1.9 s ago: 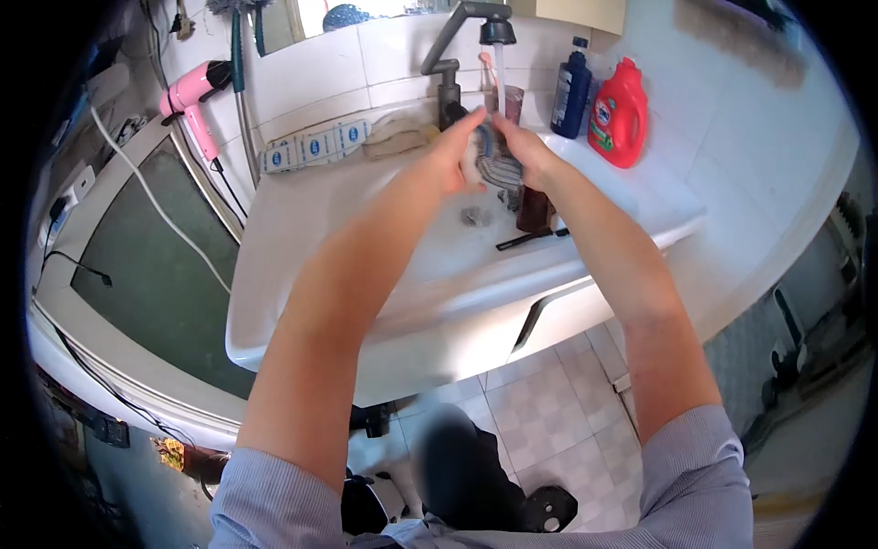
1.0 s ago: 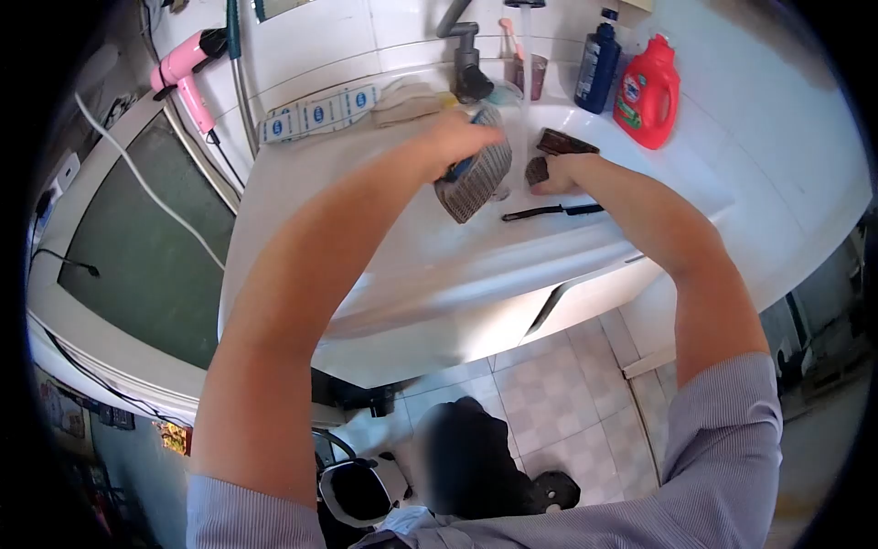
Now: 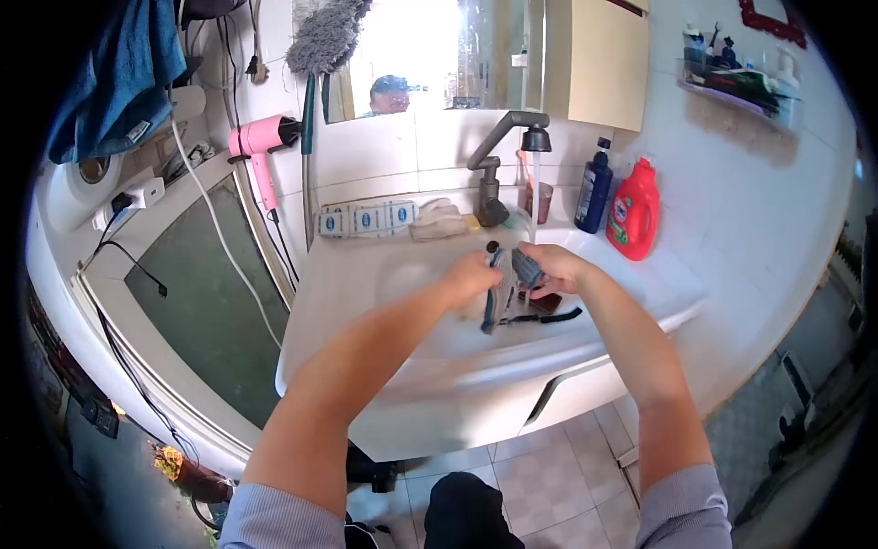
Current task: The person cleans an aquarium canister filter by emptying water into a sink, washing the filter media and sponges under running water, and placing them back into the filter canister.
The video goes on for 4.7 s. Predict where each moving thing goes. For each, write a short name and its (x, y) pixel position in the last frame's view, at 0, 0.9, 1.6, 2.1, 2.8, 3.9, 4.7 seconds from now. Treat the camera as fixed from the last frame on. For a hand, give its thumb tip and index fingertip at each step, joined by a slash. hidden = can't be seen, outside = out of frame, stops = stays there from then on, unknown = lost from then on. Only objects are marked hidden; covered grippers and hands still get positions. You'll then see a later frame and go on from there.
bunch of grey, blue and white filter pads: (505, 281) (503, 325) (503, 325) (503, 325) (515, 317) (501, 300) (523, 250)
brown scrub brush: (545, 302) (545, 302) (545, 302) (545, 302) (545, 302) (582, 275) (570, 286)
left hand: (501, 277)/(489, 271) (497, 268)/(495, 261) (513, 511)/(519, 477) (521, 409)/(526, 365) (506, 346)/(486, 300) (499, 298)/(504, 290) (517, 225)/(518, 229)
right hand: (521, 245)/(517, 261) (809, 174)/(777, 132) (652, 349)/(647, 337) (843, 236)/(816, 200) (534, 300)/(530, 296) (590, 274)/(590, 271) (531, 224)/(536, 233)

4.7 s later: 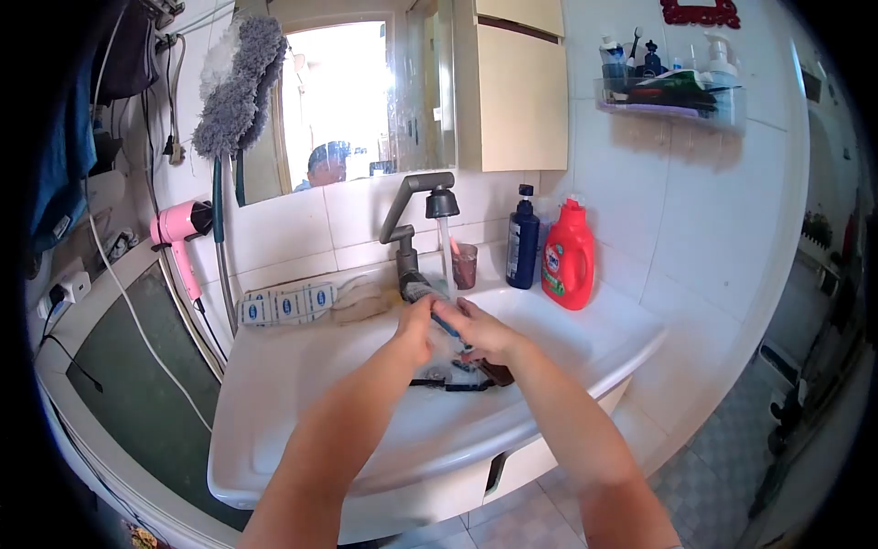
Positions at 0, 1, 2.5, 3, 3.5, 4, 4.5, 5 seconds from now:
bunch of grey, blue and white filter pads: (442, 327) (444, 322) (447, 308) (443, 295) (452, 300) (440, 324) (455, 352) (455, 332)
left hand: (433, 299)/(437, 302) (435, 324)/(450, 296) (440, 275)/(436, 285) (449, 288)/(440, 279) (460, 274)/(442, 275) (436, 290)/(432, 296) (447, 314)/(443, 314) (446, 298)/(439, 301)
right hand: (443, 299)/(457, 304) (443, 338)/(441, 325) (445, 327)/(445, 296) (443, 321)/(450, 284) (464, 287)/(455, 307) (454, 297)/(438, 318) (455, 384)/(451, 376) (451, 291)/(439, 309)

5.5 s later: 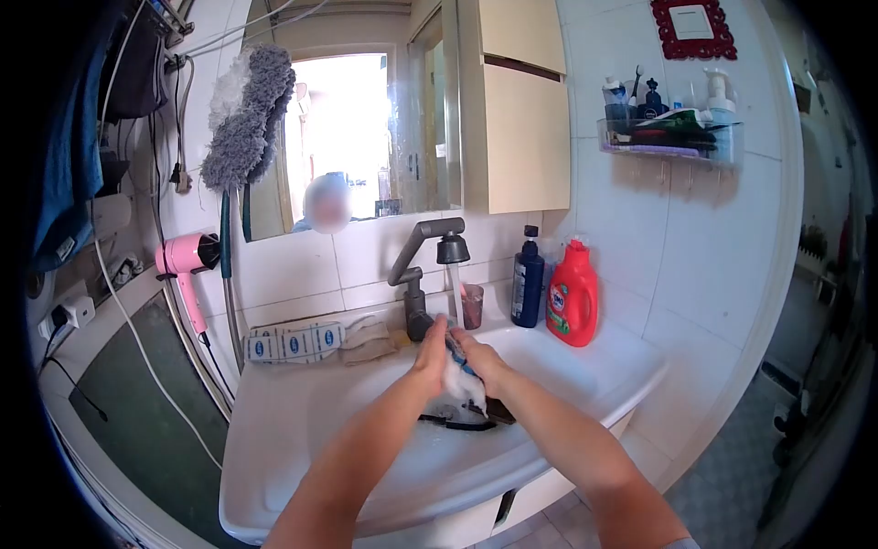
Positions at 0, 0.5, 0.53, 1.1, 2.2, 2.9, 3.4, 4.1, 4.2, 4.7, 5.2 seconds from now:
bunch of grey, blue and white filter pads: (462, 372) (474, 360) (474, 362) (439, 352) (448, 355) (459, 345) (463, 384) (449, 351) (451, 352) (454, 345) (441, 356)
left hand: (442, 317)/(456, 326) (459, 312)/(478, 334) (460, 315)/(477, 333) (422, 319)/(425, 336) (450, 340)/(445, 342) (445, 316)/(465, 327) (444, 379)/(480, 349) (443, 364)/(438, 336) (446, 370)/(442, 337) (455, 366)/(447, 339) (447, 358)/(441, 353)
right hand: (455, 327)/(446, 354) (479, 313)/(461, 333) (477, 316)/(459, 335) (443, 334)/(449, 337) (486, 325)/(475, 339) (443, 352)/(440, 347) (448, 396)/(439, 380) (456, 368)/(459, 347) (454, 375)/(457, 346) (461, 369)/(463, 335) (454, 382)/(456, 345)

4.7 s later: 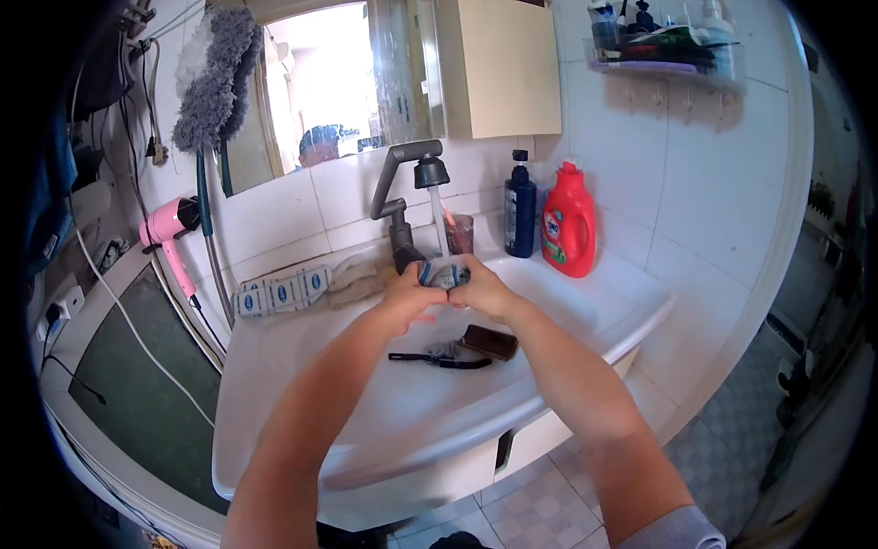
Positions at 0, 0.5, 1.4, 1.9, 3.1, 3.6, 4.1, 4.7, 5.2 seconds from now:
bunch of grey, blue and white filter pads: (440, 276) (427, 289) (448, 291) (455, 283) (390, 304) (305, 343) (206, 411) outside outside
dark grey faucet handle: (407, 258) (407, 258) (407, 258) (407, 258) hidden (408, 261) (391, 251) (390, 263) (390, 263)
left hand: (442, 298)/(433, 271) (433, 290)/(428, 286) (438, 259)/(430, 270) (448, 245)/(448, 256) (406, 307)/(409, 300) (320, 356)/(307, 333) (220, 427)/(212, 399) outside outside
right hand: (448, 301)/(450, 265) (438, 315)/(443, 276) (451, 243)/(438, 266) (461, 240)/(452, 253) (391, 264)/(391, 270) (403, 287)/(403, 281) (375, 286)/(367, 267) outside outside

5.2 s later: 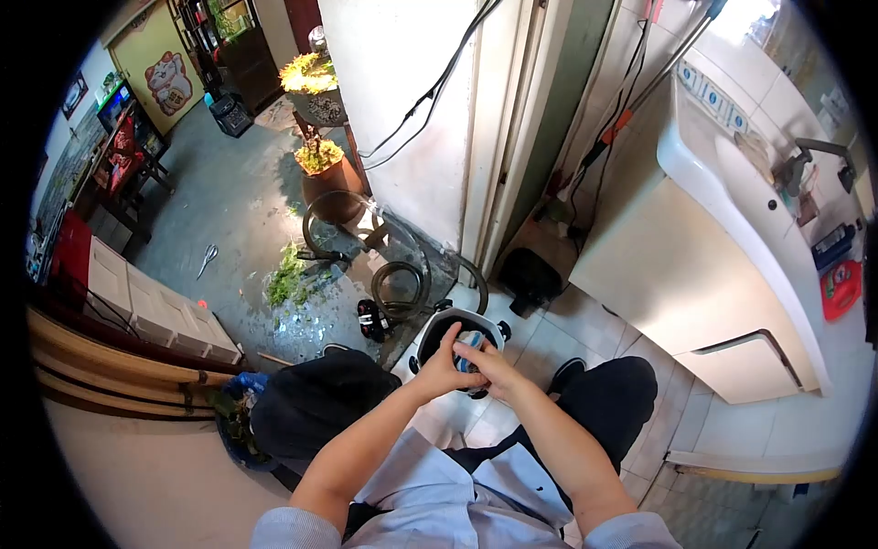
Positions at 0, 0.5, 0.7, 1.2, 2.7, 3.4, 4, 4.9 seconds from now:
bunch of grey, blue and white filter pads: (469, 351) (490, 336) (490, 329) (489, 332) (355, 316) (339, 281) (350, 279) (351, 283)
black perforated filter tray: hidden hidden (546, 493) (546, 493) (563, 305) (465, 350) (461, 352) (452, 348)
left hand: (486, 378)/(462, 331) (491, 354)/(488, 324) (498, 342)/(492, 312) (500, 335)/(494, 320) (365, 324)/(357, 295) (347, 283)/(343, 264) (357, 284)/(351, 259) (361, 289)/(354, 267)
right hand: (459, 344)/(460, 337) (505, 345)/(525, 307) (689, 381)/(691, 371) (541, 513)/(532, 519) (614, 347)/(626, 315) (493, 363)/(499, 353) (485, 320)/(482, 315) (475, 346)/(475, 342)

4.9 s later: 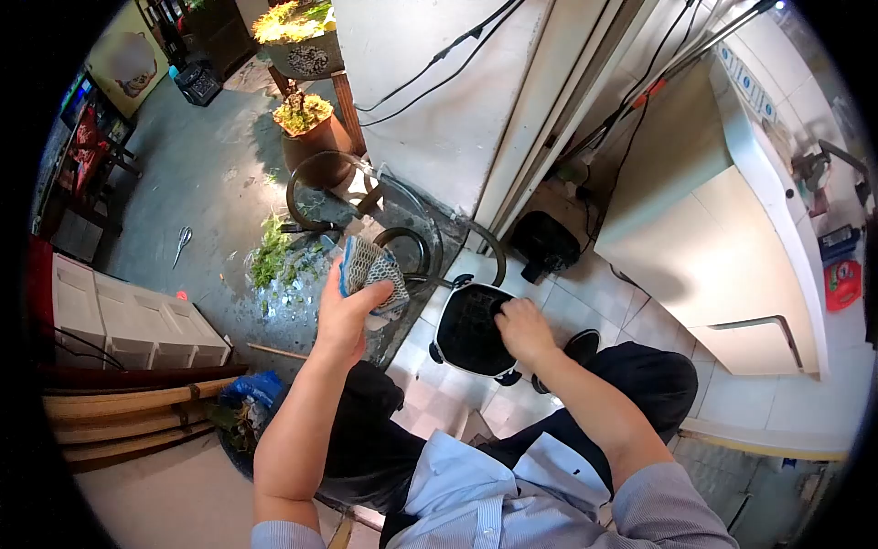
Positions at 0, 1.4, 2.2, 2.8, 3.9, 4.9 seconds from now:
bunch of grey, blue and white filter pads: (372, 276) (474, 377) (443, 348) (426, 314) (431, 325) (476, 332)
black perforated filter tray: (476, 329) (512, 339) (489, 330) (483, 327) (575, 315) (551, 341)
left hand: (387, 284)/(372, 254) (489, 398)/(476, 359) (456, 364)/(445, 331) (440, 324)/(427, 295) (444, 332)/(438, 309) (489, 343)/(480, 315)
right hand: (504, 327)/(503, 322) (480, 368)/(463, 360) (480, 339)/(490, 327) (496, 372)/(502, 366) (582, 340)/(583, 337) (564, 302)/(565, 302)

